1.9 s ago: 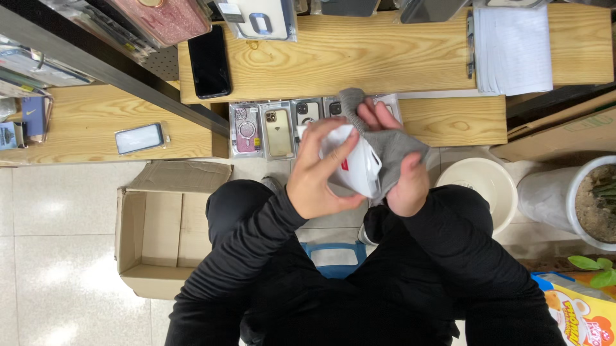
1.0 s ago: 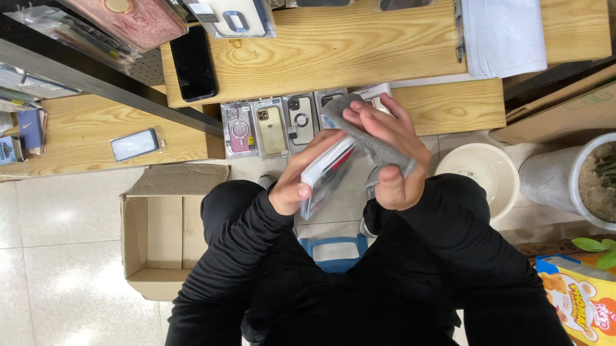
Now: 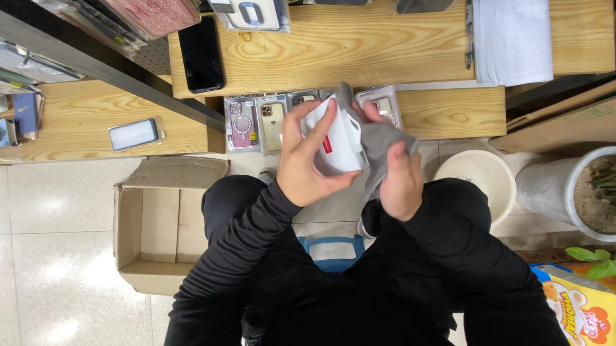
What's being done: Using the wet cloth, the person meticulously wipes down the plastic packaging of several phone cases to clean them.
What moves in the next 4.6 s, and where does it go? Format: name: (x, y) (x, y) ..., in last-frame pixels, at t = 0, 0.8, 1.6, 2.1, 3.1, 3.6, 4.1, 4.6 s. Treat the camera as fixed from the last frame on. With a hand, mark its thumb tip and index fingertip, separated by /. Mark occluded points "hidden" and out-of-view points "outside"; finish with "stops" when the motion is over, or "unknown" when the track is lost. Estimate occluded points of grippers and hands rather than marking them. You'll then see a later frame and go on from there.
grey cloth: (381, 146) (362, 153) (356, 149) (407, 127) (353, 134) (372, 143) (353, 130) (366, 147)
white boxed phone case with red label: (333, 139) (296, 123) (280, 134) (309, 121) (296, 136) (277, 116) (297, 135) (295, 122)
left hand: (360, 176)/(333, 107) (336, 144)/(305, 97) (340, 135)/(318, 104) (346, 158)/(315, 107) (361, 164)/(337, 123) (331, 133)/(297, 96) (360, 165)/(337, 121) (303, 124)/(291, 85)
right hand: (399, 146)/(365, 111) (377, 156)/(355, 123) (366, 141)/(349, 118) (448, 135)/(417, 95) (356, 164)/(339, 117) (392, 162)/(353, 128) (357, 164)/(340, 120) (415, 120)/(399, 118)

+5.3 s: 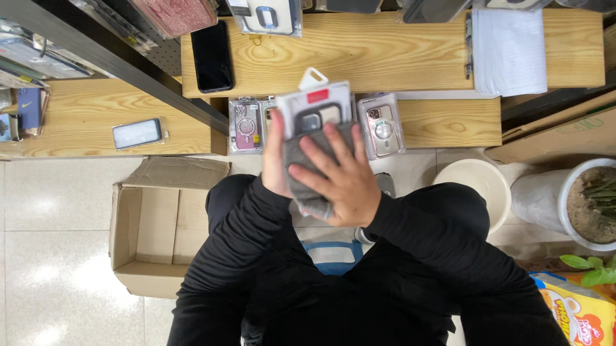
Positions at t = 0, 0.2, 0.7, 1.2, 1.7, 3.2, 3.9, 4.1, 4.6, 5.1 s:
grey cloth: (313, 165) (303, 182) (380, 120) (335, 136) (349, 167) (399, 131) (355, 208) (359, 201) (412, 133) (340, 184)
white boxed phone case with red label: (316, 139) (286, 120) (318, 143) (335, 144) (265, 100) (348, 169) (302, 121) (298, 115) (357, 163) (270, 105)
left hand: (272, 113)/(332, 106) (236, 96)/(298, 76) (283, 108)/(315, 104) (294, 109)/(340, 110) (214, 81)/(245, 66) (332, 126)/(352, 139) (276, 107)/(296, 109) (267, 100)/(296, 95) (332, 128)/(344, 122) (224, 92)/(249, 76)
right hand: (300, 217)/(286, 174) (297, 231)/(275, 202) (390, 148)/(370, 99) (311, 198)/(295, 159) (388, 166)/(387, 154) (424, 169)/(393, 112) (370, 244)/(327, 198) (396, 223)/(341, 189) (435, 148)/(409, 103) (361, 182)/(331, 156)

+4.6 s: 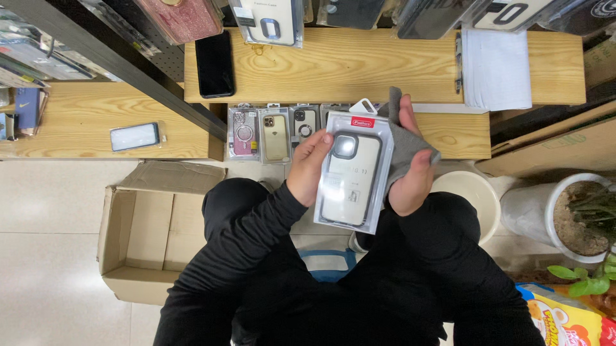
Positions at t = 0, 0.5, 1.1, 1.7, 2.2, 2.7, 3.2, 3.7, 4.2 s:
grey cloth: (406, 142) (337, 190) (387, 153) (357, 133) (347, 182) (407, 121) (327, 150) (318, 181) (358, 149)
white boxed phone case with red label: (353, 171) (270, 112) (313, 127) (345, 129) (310, 114) (340, 138) (326, 130) (287, 111) (288, 118)
left hand: (329, 137)/(341, 131) (227, 98)/(251, 84) (301, 118)/(308, 85) (330, 121)/(336, 91) (301, 82)/(295, 76) (364, 141)/(326, 96) (316, 115)/(312, 89) (271, 87)/(270, 79) (243, 93)/(278, 94)
right hand: (427, 156)/(403, 114) (357, 187)/(328, 162) (410, 160)/(413, 144) (348, 170)/(331, 128) (334, 231)/(315, 200) (430, 153)/(404, 111) (325, 204)/(313, 161) (329, 233)/(309, 199) (362, 218)/(343, 164)

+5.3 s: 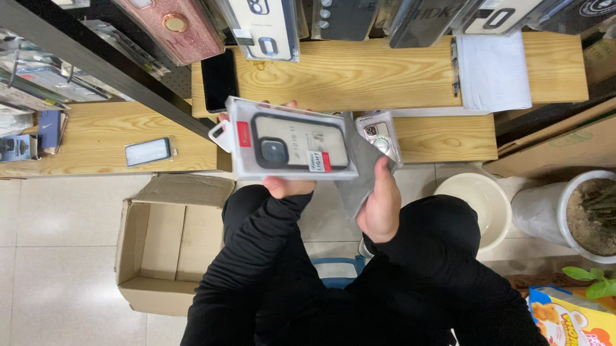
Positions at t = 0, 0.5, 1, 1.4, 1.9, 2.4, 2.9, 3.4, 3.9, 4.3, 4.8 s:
grey cloth: (361, 173) (350, 184) (395, 146) (312, 193) (353, 128) (325, 177) (352, 133) (385, 137) (378, 158) (377, 149) (369, 152)
white boxed phone case with red label: (291, 141) (283, 146) (321, 137) (307, 141) (345, 182) (299, 137) (341, 189) (335, 160) (362, 157) (358, 160) (313, 128)
left hand: (267, 189)/(252, 118) (272, 202)/(221, 127) (271, 152)/(274, 117) (277, 123)/(313, 106) (322, 142)/(360, 141) (259, 110)/(298, 90) (327, 144)/(351, 141) (317, 148)/(332, 113) (372, 201)/(352, 118) (361, 213)/(350, 124) (288, 148)/(278, 84)
right hand: (385, 159)/(351, 137) (377, 178)/(354, 160) (370, 147)/(372, 129) (311, 245)/(297, 215) (341, 183)/(332, 140) (324, 237)/(305, 196) (328, 189)/(317, 151) (408, 133)/(394, 110) (392, 172)/(367, 128) (380, 152)/(368, 119) (387, 150)/(378, 126)

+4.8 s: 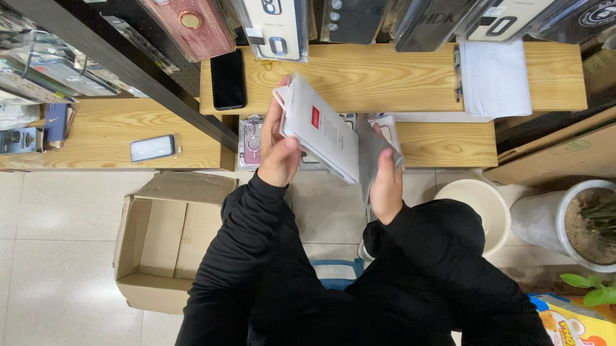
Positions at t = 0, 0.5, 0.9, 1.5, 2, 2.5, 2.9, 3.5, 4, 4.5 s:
grey cloth: (373, 154) (329, 163) (361, 156) (404, 127) (358, 143) (374, 150) (325, 192) (342, 197) (368, 118) (348, 140)
white boxed phone case with red label: (321, 128) (334, 160) (347, 189) (346, 178) (345, 190) (342, 165) (302, 129) (329, 142) (351, 131) (317, 128)
left hand: (296, 145)/(287, 85) (304, 127)/(346, 138) (340, 141)/(368, 155) (341, 140)/(358, 131) (340, 146)/(358, 134) (312, 154)/(332, 119) (311, 166)/(292, 104) (343, 172)/(329, 116) (364, 170)/(349, 113) (276, 97)/(307, 79)
right hand: (392, 151)/(383, 129) (313, 216)/(298, 184) (354, 168)/(358, 125) (426, 133)/(426, 141) (347, 182)/(351, 136) (383, 135)/(383, 121) (341, 185)/(334, 178) (356, 165)/(337, 153) (386, 138)/(369, 95) (340, 214)/(319, 165)

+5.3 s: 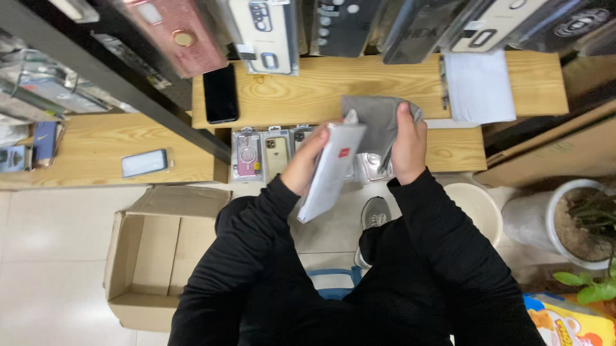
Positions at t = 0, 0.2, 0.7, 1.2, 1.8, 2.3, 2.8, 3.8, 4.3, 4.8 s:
grey cloth: (377, 123) (418, 108) (419, 111) (415, 164) hidden hidden (363, 178) (374, 158) (360, 153) (368, 166)
white boxed phone case with red label: (332, 168) (328, 127) (341, 97) (335, 94) stops
rhinestone ring phone case in clear packaging: (372, 164) (372, 164) (372, 164) (372, 164) (371, 149) (357, 151) (342, 157) (317, 178) (301, 173) (300, 166)
left hand: (335, 131)/(348, 127) (350, 104)/(320, 89) (355, 82)/(323, 65) (364, 118)/(336, 97) (335, 165)/(320, 151) (336, 163)/(321, 151) (326, 142)/(291, 97) (291, 186)/(335, 125) (287, 204)/(327, 131) (283, 162)/(311, 141)
right hand: (404, 111)/(391, 110) (457, 83)/(441, 90) (467, 90)/(445, 92) (394, 137)/(411, 147) (356, 171)/(390, 146) (347, 184)/(374, 155) (343, 205)/(350, 150) (396, 146)/(385, 118) (384, 152)/(380, 136) (382, 161)/(387, 150)

